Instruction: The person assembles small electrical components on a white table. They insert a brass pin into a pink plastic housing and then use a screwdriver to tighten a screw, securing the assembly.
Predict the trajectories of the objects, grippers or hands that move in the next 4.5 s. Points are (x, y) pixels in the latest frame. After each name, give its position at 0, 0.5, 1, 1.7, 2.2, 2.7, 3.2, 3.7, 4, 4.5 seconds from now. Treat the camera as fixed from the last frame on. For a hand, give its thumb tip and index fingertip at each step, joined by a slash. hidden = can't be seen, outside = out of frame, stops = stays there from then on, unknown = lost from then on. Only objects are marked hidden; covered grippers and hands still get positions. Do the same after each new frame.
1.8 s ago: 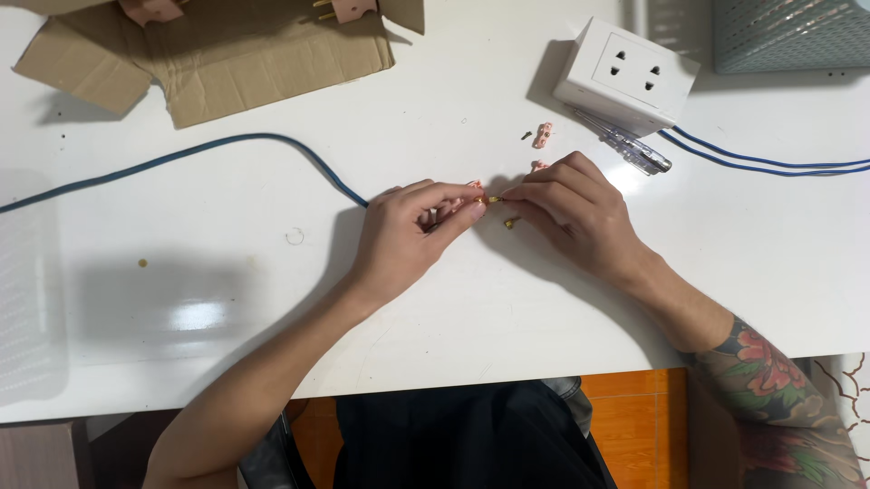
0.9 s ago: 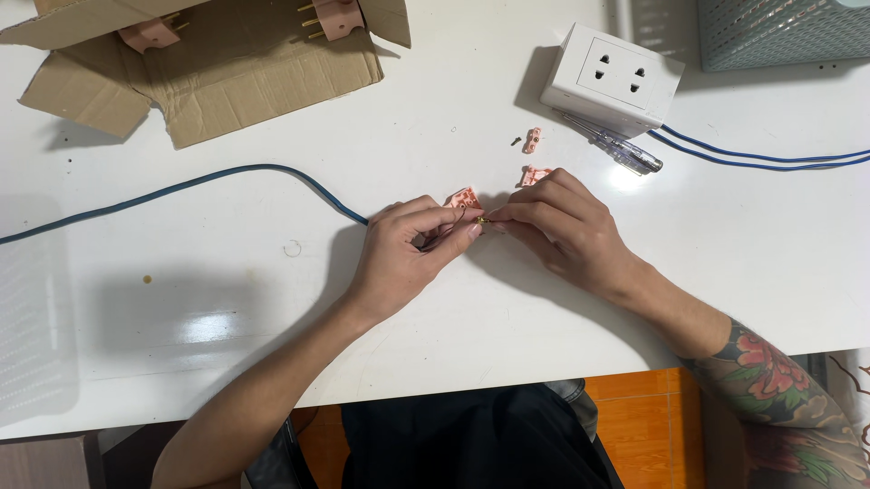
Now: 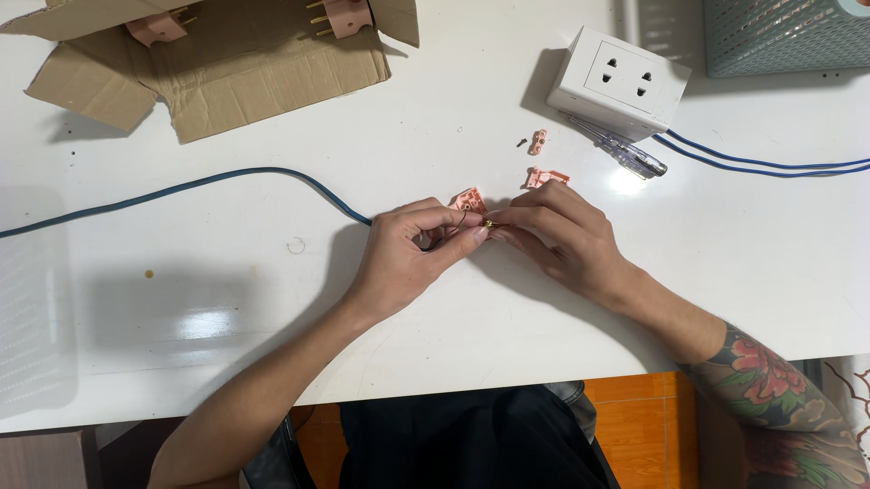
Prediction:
left hand: (479, 233)/(480, 222) (481, 233)/(483, 226) (487, 237)/(497, 232) (484, 239)/(491, 226) (487, 244)/(492, 229) (483, 240)/(485, 229) (489, 249)/(491, 230) (476, 244)/(493, 230) (482, 245)/(498, 237) (477, 248)/(488, 245)
right hand: (496, 226)/(491, 216) (508, 219)/(494, 217) (503, 228)/(494, 224) (506, 228)/(496, 226) (508, 227)/(496, 225) (507, 228)/(498, 224) (505, 232)/(501, 226) (512, 218)/(507, 215) (511, 223)/(503, 221) (509, 228)/(503, 228)

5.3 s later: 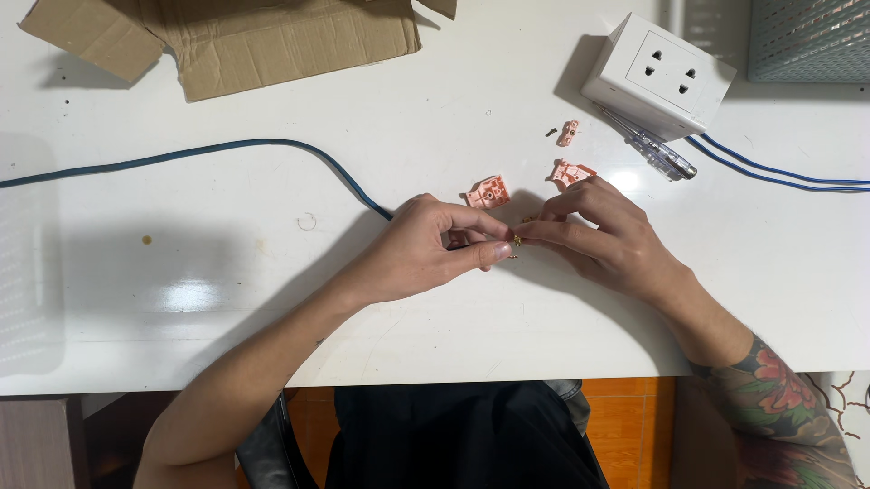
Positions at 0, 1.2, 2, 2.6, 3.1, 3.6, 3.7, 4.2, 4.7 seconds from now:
left hand: (504, 250)/(512, 240) (504, 241)/(504, 248) (501, 241)/(512, 236) (506, 243)/(513, 240) (500, 234)/(506, 225) (506, 236)/(509, 226) (507, 238)/(509, 225) (503, 231)/(509, 223) (501, 233)/(508, 225)

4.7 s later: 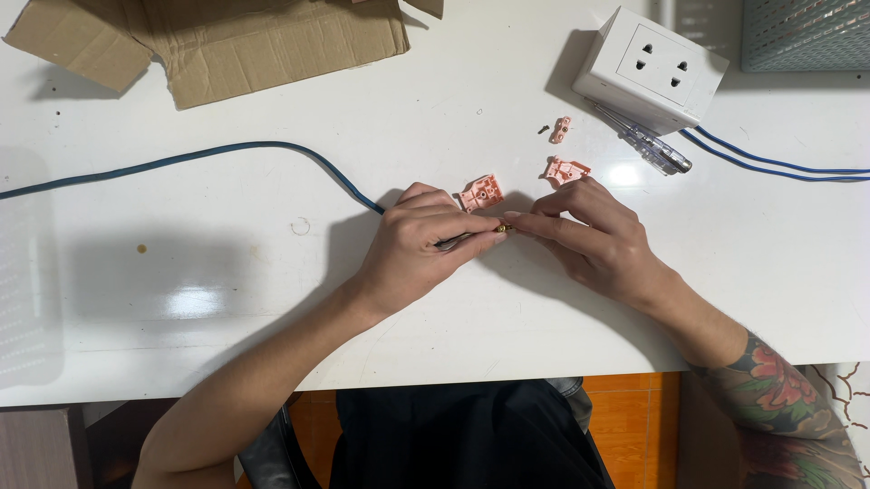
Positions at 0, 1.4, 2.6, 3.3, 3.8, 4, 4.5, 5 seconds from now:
blue power cable: (262, 144) (266, 146) (259, 149) (261, 149) (259, 149) (259, 149) (256, 150) (244, 151)
left hand: (493, 233)/(500, 225) (493, 245)/(495, 248) (491, 245)/(494, 247) (492, 245)/(493, 247) stops
right hand: (526, 225)/(514, 223) (508, 241)/(514, 233) (507, 246)/(511, 234) (507, 240)/(515, 232) (507, 243)/(510, 235) (509, 235)/(512, 230) stops

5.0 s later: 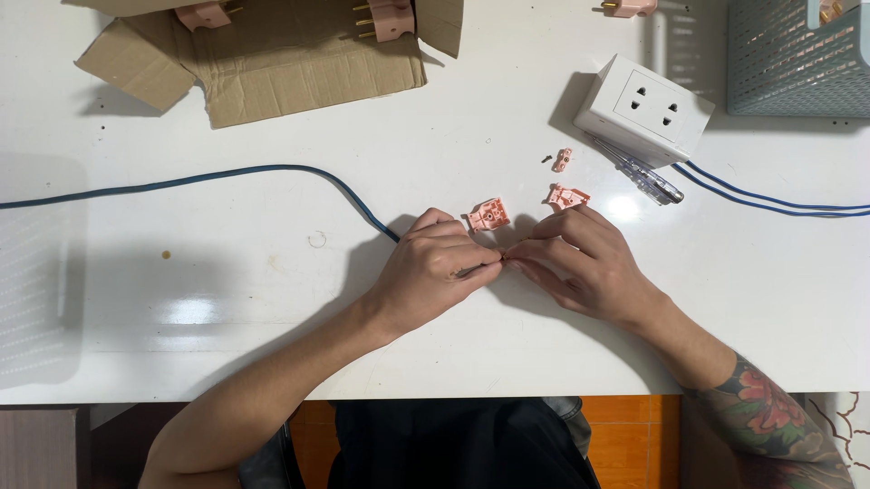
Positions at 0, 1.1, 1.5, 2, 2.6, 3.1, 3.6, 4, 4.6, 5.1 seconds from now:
blue power cable: (275, 167) (279, 166) (284, 166) (284, 165) (286, 159) (292, 159) (292, 159) (289, 161) (299, 160) (302, 162)
brass plug pin: (506, 255) (502, 255) (512, 247) (516, 214) (507, 206) (508, 206) (508, 206) (515, 204) stops
pink plastic plug housing half: (487, 215) (487, 215) (487, 215) (487, 215) (494, 218) (499, 219) (503, 218) (495, 219) (503, 223) (504, 223)
left hand: (495, 257)/(493, 266) (493, 256)/(492, 264) (503, 249)/(503, 245) (502, 242)/(497, 203) (481, 232)/(495, 200) (489, 230)/(504, 210) (489, 231)/(498, 221) (486, 232)/(494, 207) (502, 245)/(512, 220) (517, 249)/(515, 243)
right hand: (518, 257)/(516, 250) (515, 250)/(513, 243) (523, 242)/(523, 234) (529, 209)/(528, 203) (520, 201)/(515, 200) (520, 207)/(518, 205) (529, 210)/(521, 219) (540, 206)/(530, 199) (537, 237)/(544, 229) (534, 246)/(533, 244)

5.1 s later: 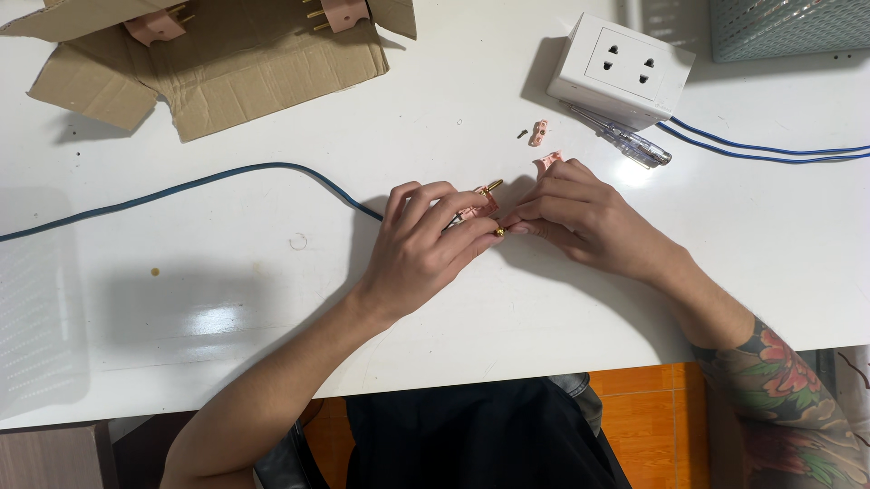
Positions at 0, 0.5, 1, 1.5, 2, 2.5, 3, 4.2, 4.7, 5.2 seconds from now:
brass plug pin: (489, 187) (490, 186) (490, 188) (493, 190) (492, 192) (492, 199) (494, 203) (495, 205) (495, 210) (497, 212)
brass plug pin: (504, 230) (501, 221) (521, 201) (510, 210) (507, 212) (505, 217) (502, 222) stops
left hand: (495, 230)/(491, 225) (488, 223)/(492, 215) (482, 217)/(482, 217) (484, 220)/(479, 215) (483, 219)/(478, 214) (487, 226)/(480, 215) (489, 226)/(491, 222) (488, 229)/(495, 225) stops
right hand: (512, 226)/(511, 224) (509, 221)/(508, 214) (524, 197)/(525, 189) (516, 206)/(515, 200) (513, 210)/(514, 202) (512, 215)/(512, 207) (508, 218)/(511, 213) (507, 219)/(506, 213) stops

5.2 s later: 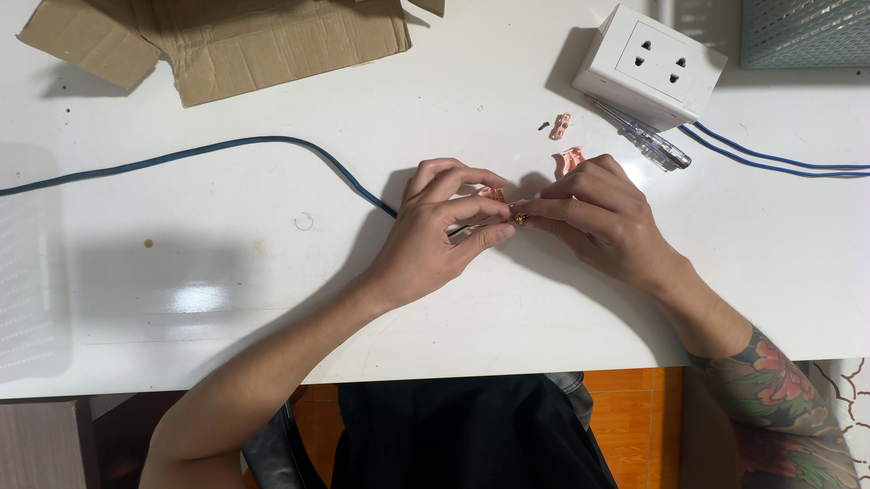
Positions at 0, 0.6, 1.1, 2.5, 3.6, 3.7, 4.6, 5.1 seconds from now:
brass plug pin: (517, 205) (511, 210) (507, 215) (515, 199) (513, 193) (512, 193) (505, 177) (494, 174)
left hand: (509, 228)/(512, 216) (508, 226)/(503, 220) (492, 232)/(488, 223) (498, 218)/(495, 224) (496, 217)/(496, 217) (497, 217)/(495, 217) (493, 202)/(493, 202) (491, 211)/(502, 209)
right hand: (525, 214)/(523, 208) (531, 214)/(532, 206) (529, 226)/(529, 220) (508, 226)/(519, 220) (525, 216)/(526, 220) stops

